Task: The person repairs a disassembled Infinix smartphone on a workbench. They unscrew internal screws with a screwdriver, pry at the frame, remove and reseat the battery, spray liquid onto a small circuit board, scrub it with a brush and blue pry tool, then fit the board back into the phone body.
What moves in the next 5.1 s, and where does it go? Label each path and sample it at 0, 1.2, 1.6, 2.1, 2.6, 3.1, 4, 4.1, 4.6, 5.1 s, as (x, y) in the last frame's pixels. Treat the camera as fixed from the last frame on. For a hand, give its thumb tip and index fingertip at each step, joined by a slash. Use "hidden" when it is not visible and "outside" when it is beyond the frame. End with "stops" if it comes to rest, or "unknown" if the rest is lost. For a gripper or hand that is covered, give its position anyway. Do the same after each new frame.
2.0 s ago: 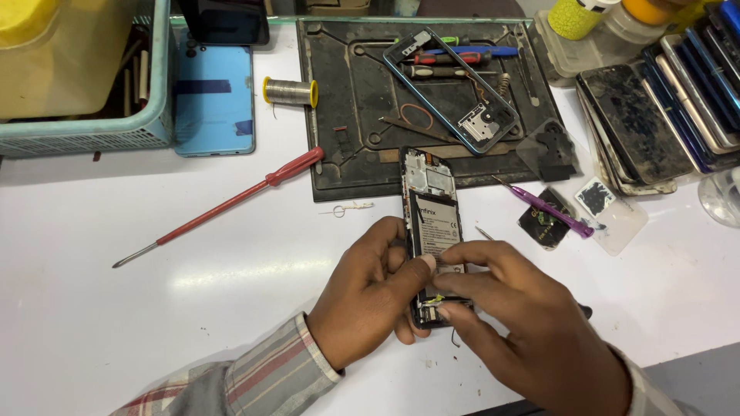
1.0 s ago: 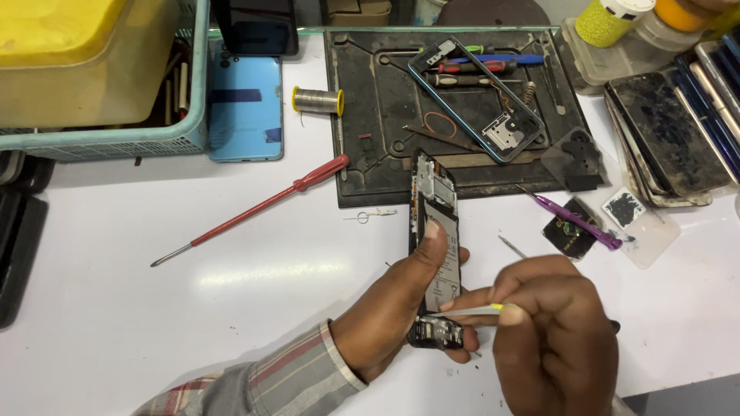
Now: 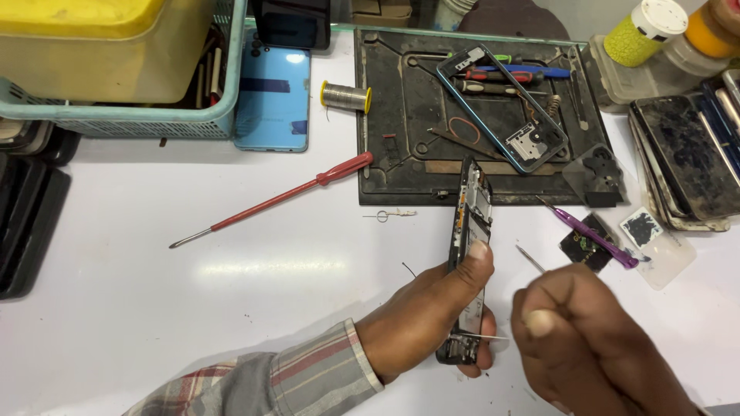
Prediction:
opened Infinix smartphone: (469, 260) (444, 266) (450, 261) (453, 249) (515, 247) (516, 242) (473, 271) (474, 274) (479, 285) (485, 310)
thin black wire: (408, 269) (408, 269) (408, 269) (408, 269) (408, 269) (408, 269) (408, 269) (408, 269) (471, 367) hidden
left hand: (478, 239)/(484, 308) (422, 229)/(480, 277) (420, 233)/(490, 270) (467, 280)/(464, 242) (467, 287)/(477, 258) (463, 264)/(464, 239) (411, 247)/(413, 216) (413, 253)/(412, 222) (419, 314)/(418, 234) (422, 358)/(421, 263)
right hand: (535, 323)/(544, 334) (627, 367)/(577, 342) (597, 373)/(587, 397) (457, 413)/(495, 335) (561, 327)/(528, 303) (571, 318)/(572, 298) (508, 380)/(520, 359) (490, 386)/(503, 356) outside (598, 296)/(623, 299)

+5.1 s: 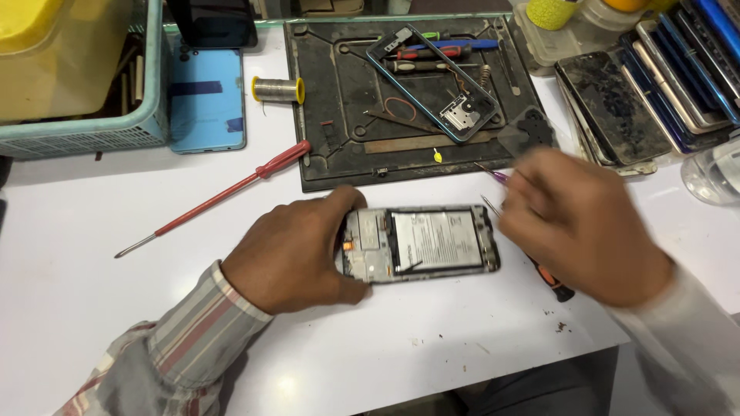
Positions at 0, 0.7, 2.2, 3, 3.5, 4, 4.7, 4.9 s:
opened Infinix smartphone: (419, 243) (419, 232) (428, 239) (436, 256) (437, 268) (434, 261) (416, 265) (434, 261)
orange and black screwdriver: (546, 275) (546, 275) (546, 275) (546, 275) (546, 275) (546, 275) (586, 241) (591, 196)
left hand: (366, 292)/(359, 211) (375, 260)/(393, 212) (364, 266)/(397, 215) (365, 279)/(401, 219) (371, 288)/(399, 215) (403, 303)/(411, 215) (410, 308)/(412, 207) (441, 304)/(447, 219)
right hand: (511, 213)/(532, 212) (456, 242)/(429, 216) (459, 281)/(439, 258) (491, 281)/(466, 259) (509, 276)/(480, 261) (587, 257)/(591, 249) (592, 262)/(600, 245) (610, 182)/(602, 189)

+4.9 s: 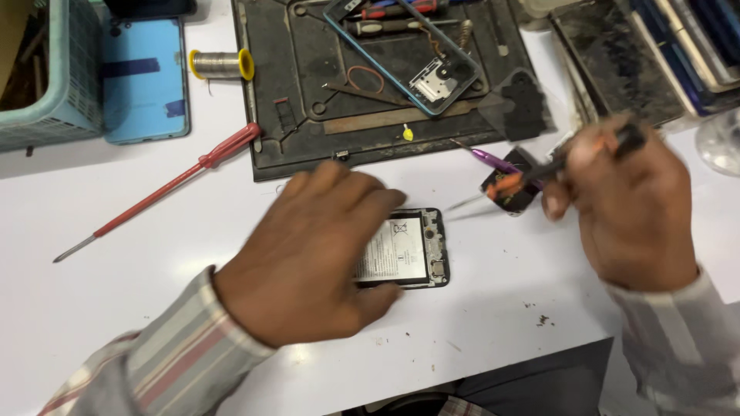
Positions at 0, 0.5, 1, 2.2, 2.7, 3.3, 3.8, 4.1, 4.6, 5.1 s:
opened Infinix smartphone: (376, 248) (409, 228) (403, 229) (402, 236) (410, 236) (430, 229) (431, 225) (411, 222) stops
orange and black screwdriver: (543, 171) (524, 107) (517, 131) (491, 154) (496, 136) (514, 136) stops
left hand: (384, 295)/(390, 201) (425, 267)/(427, 195) (424, 274)/(427, 189) (421, 283)/(418, 218) (413, 272)/(422, 209) (426, 268)/(424, 217) (419, 265)/(420, 205) (415, 249)/(417, 194) (425, 240)/(416, 183) (426, 236)/(411, 188)
right hand: (579, 151)/(571, 159) (512, 113)/(512, 115) (503, 154)/(495, 163) (470, 184)/(465, 186) (478, 167)/(469, 164) (488, 173)/(476, 174) (483, 175)/(474, 174) (478, 178)/(475, 173) (483, 171)/(480, 168) (483, 168)/(478, 166)

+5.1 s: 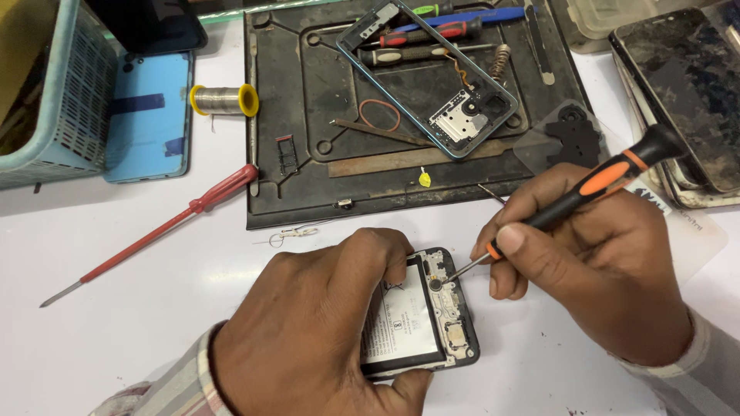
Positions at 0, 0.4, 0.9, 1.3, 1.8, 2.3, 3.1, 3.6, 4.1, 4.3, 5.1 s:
opened Infinix smartphone: (387, 320) (401, 305) (426, 307) (431, 310) (442, 311) (435, 312) (413, 314) (343, 285) (390, 286) (410, 298) (422, 304)
orange and black screwdriver: (563, 208) (574, 213) (576, 211) (573, 217) (579, 237) (577, 245) (588, 212) (526, 209) (580, 183) (571, 209) (538, 219)
left hand: (411, 348)/(393, 270) (413, 337)/(391, 266) (411, 357)/(414, 269) (402, 349)/(421, 269) (394, 349)/(422, 270) (396, 352)/(420, 270) (404, 352)/(410, 269) (405, 355)/(313, 250) (427, 342)/(395, 247) (407, 343)/(416, 260) (412, 355)/(424, 223)
right hand: (513, 236)/(505, 231) (535, 240)/(523, 235) (534, 242)/(523, 236) (526, 252)/(519, 250) (518, 269)/(516, 262) (514, 280)/(513, 271) (550, 229)/(537, 230) (527, 214)/(510, 246) (566, 197)/(539, 216) (531, 238)/(519, 242) (492, 260)/(489, 261)

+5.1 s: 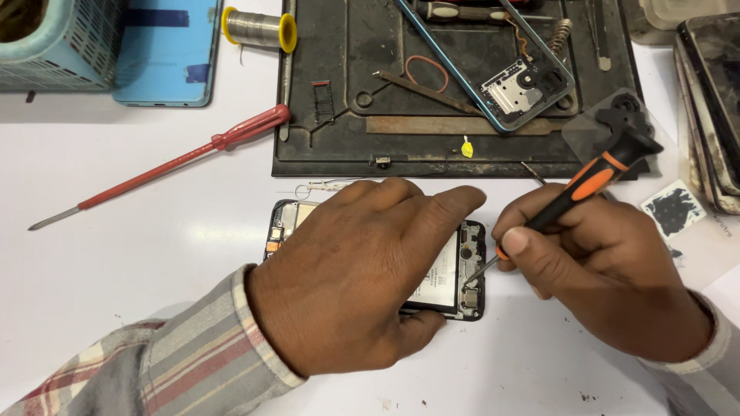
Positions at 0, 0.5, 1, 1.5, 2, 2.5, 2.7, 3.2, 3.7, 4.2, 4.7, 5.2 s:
opened Infinix smartphone: (432, 277) (403, 271) (350, 304) stops
orange and black screwdriver: (561, 208) (522, 222) (521, 310) (478, 328) stops
small green circuit board: hidden hidden (564, 248) (564, 248) (557, 242) (405, 218) (382, 188) (384, 172) (391, 195) (403, 233) (337, 260) (331, 241)
purple screwdriver: (547, 198) (547, 198) (547, 198) (547, 198) (549, 206) (509, 266) (486, 299) stops
black square pry card: hidden hidden (568, 247) (568, 247) (549, 251) stops
blue brush: outside outside outside outside outside outside outside outside outside (539, 239) (515, 268) (515, 268)
left hand: (434, 321)/(468, 191) (426, 303)/(438, 198) (367, 238)/(362, 205) (330, 225)/(322, 194) (354, 258)/(346, 236) (394, 240)/(384, 216) (374, 186)/(359, 153) (375, 184)/(382, 138) (373, 198)/(386, 171) (384, 244)/(375, 236) (322, 250)/(296, 247) (322, 246)/(305, 249)
right hand: (516, 241)/(509, 242) (481, 259)/(539, 274) (495, 319)/(554, 326) (598, 292)/(586, 258) (577, 253)/(575, 227) (426, 210)/(411, 197) (501, 27)/outside outside (675, 8)/outside (574, 315)/(587, 293) unknown

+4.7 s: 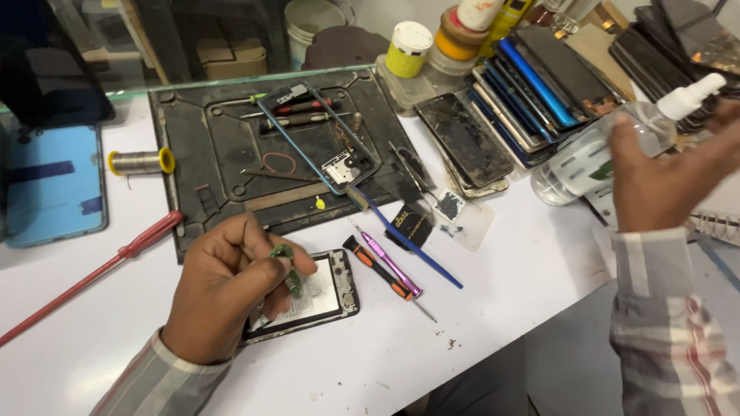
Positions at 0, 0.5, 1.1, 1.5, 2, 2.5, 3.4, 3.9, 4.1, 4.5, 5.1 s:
small green circuit board: (288, 269) (279, 264) (253, 277) (256, 270) (269, 279) (274, 281) (329, 286) (339, 289) stops
clear spray bottle: (604, 153) (582, 193) (557, 252) (563, 252) (568, 264) (572, 255) (511, 311) (417, 335) stops
left hand: (277, 263)/(261, 265) (275, 266)/(263, 273) (247, 271)/(236, 276) (250, 269)/(259, 246) (259, 269)/(268, 248) (266, 271)/(273, 251) (314, 286)/(334, 252) (324, 298)/(338, 257) stops
right hand: (626, 138)/(725, 105) (595, 177)/(734, 119) (560, 257)/(718, 215) (573, 259)/(709, 203) (586, 272)/(719, 224) (598, 268)/(708, 210) (476, 336)/(496, 247) (374, 376)/(384, 262) (371, 376)/(382, 264) (367, 379)/(380, 269) (372, 379)/(385, 274)

